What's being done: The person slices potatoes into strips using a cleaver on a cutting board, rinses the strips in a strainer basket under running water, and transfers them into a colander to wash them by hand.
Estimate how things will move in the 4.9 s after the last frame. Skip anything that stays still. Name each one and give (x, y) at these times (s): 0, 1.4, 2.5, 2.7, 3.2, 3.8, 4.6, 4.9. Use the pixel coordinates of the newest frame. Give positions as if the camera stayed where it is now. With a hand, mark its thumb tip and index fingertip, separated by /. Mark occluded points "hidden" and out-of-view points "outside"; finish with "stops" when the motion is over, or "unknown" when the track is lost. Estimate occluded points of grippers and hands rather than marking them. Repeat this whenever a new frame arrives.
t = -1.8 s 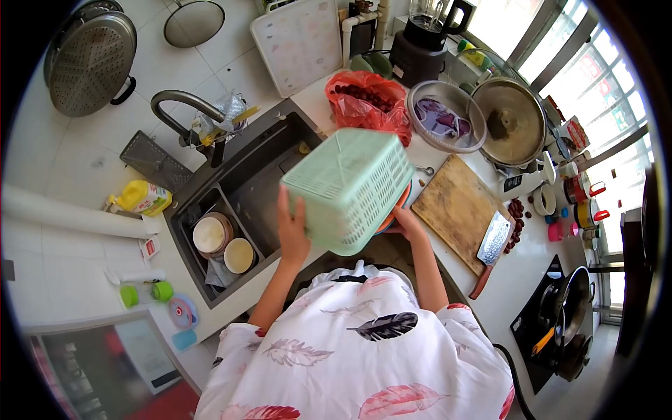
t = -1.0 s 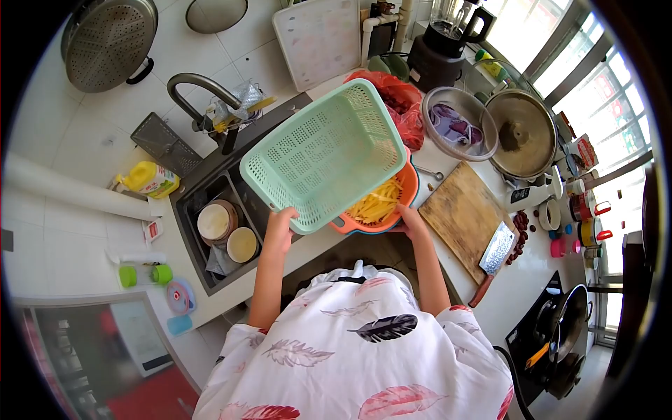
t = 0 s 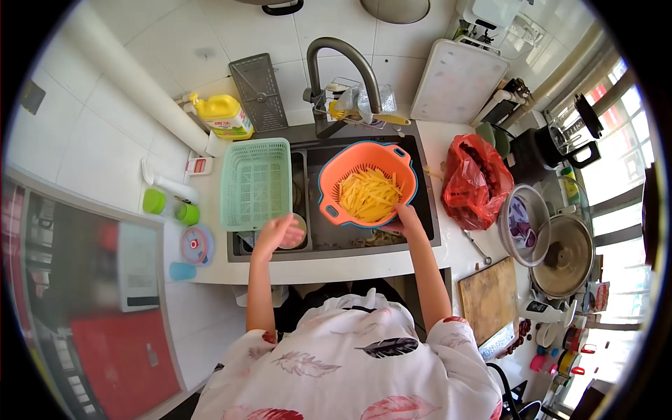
left hand: (290, 214)/(296, 225) (373, 192)/(380, 175) (306, 201)/(311, 194) (317, 199)/(323, 192) (327, 158)/(327, 142) (342, 143)/(348, 132) unknown
right hand: (393, 205)/(387, 204) (399, 194)/(397, 187) (403, 201)/(399, 199) (395, 206)/(390, 204) (397, 203)/(392, 203) (397, 204)/(395, 203) (398, 207)/(398, 199) (396, 208)/(395, 205)

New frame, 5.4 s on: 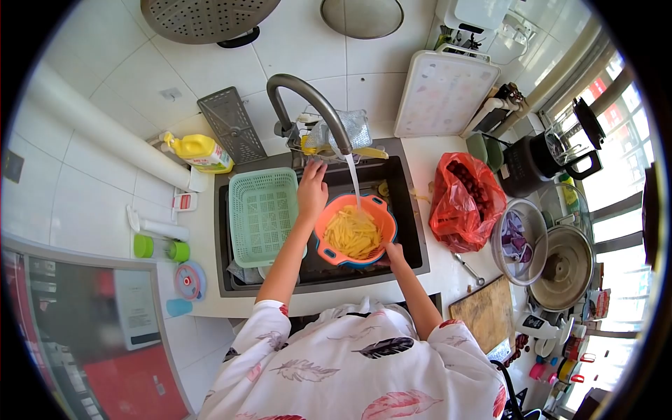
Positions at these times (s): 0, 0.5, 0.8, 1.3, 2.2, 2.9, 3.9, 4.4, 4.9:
orange colander with blue basin: (355, 229) (352, 223) (359, 230) (358, 228) (375, 253) (395, 275) (405, 272) stops
yellow potato strips: (353, 233) (349, 221) (360, 233) (358, 231) (374, 251) (392, 280) (402, 277) stops
left hand: (319, 182)/(325, 167) (319, 181)/(325, 166) (318, 183)/(326, 166) (313, 175)/(324, 165) (353, 203)/(352, 184) (381, 278)/(407, 275) (405, 293)/(420, 270) (394, 269)/(414, 257) (383, 298)/(407, 281)
right hand: (380, 244)/(378, 246) (380, 242)/(376, 237) (391, 238)/(391, 232) (388, 242)/(388, 240) (405, 277)/(404, 274) (418, 303)/(418, 300) (437, 292)/(437, 291) stops

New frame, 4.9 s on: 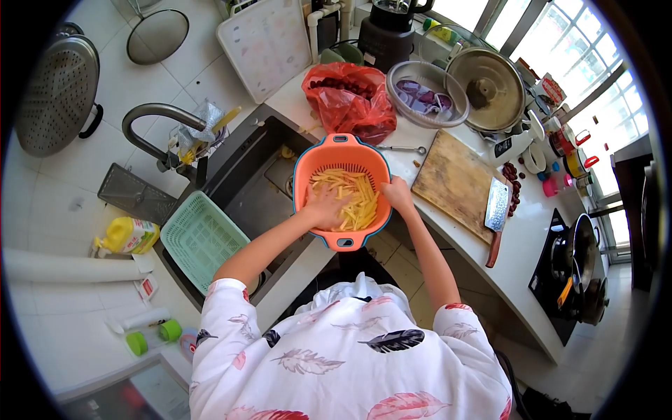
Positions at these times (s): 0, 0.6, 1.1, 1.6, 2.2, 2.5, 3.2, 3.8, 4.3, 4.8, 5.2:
left hand: (340, 226)/(350, 197) (347, 221)/(361, 196) (346, 194)/(348, 165) (349, 217)/(358, 192) (368, 212)/(370, 179) (339, 225)/(361, 199) (344, 209)/(353, 178) (356, 201)/(364, 175) (350, 193)/(346, 167) (334, 204)/(350, 188) (346, 206)/(344, 180)
right hand: (384, 185)/(384, 187) (383, 184)/(384, 186) (382, 184)/(383, 187) (381, 185)/(384, 187) (383, 186)/(385, 187) (382, 186)/(385, 186) (381, 186)/(383, 187) (381, 186)/(383, 189) (382, 187)/(383, 188) (387, 183)/(390, 185) (351, 208)/(356, 179)

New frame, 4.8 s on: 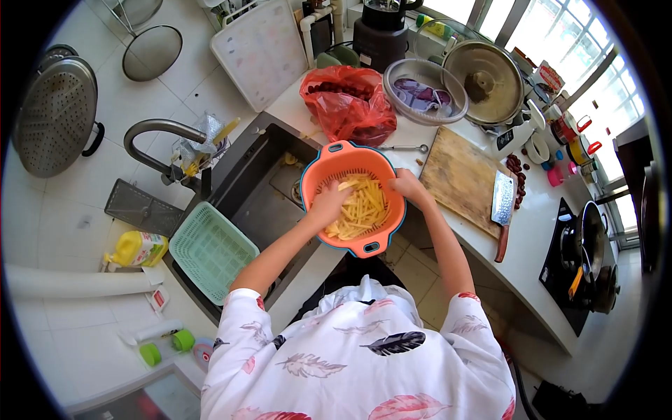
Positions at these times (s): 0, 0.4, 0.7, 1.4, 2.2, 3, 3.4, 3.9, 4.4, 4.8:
left hand: (339, 208)/(354, 191) (351, 209)/(347, 183) (341, 196)/(330, 176) (344, 180)/(329, 181) (344, 239)/(345, 199) (339, 195)/(336, 176) (346, 185)/(339, 185) (351, 187)/(348, 178) (343, 183)/(340, 168) (347, 200)/(347, 188)
right hand: (390, 184)/(393, 186) (356, 211)/(359, 182) (346, 211)/(355, 189) (348, 184)/(361, 172) (370, 229)/(354, 194) (363, 199)/(365, 188) (351, 193)/(372, 182) (355, 196)/(354, 185) (356, 184)/(352, 170) (360, 203)/(359, 198)

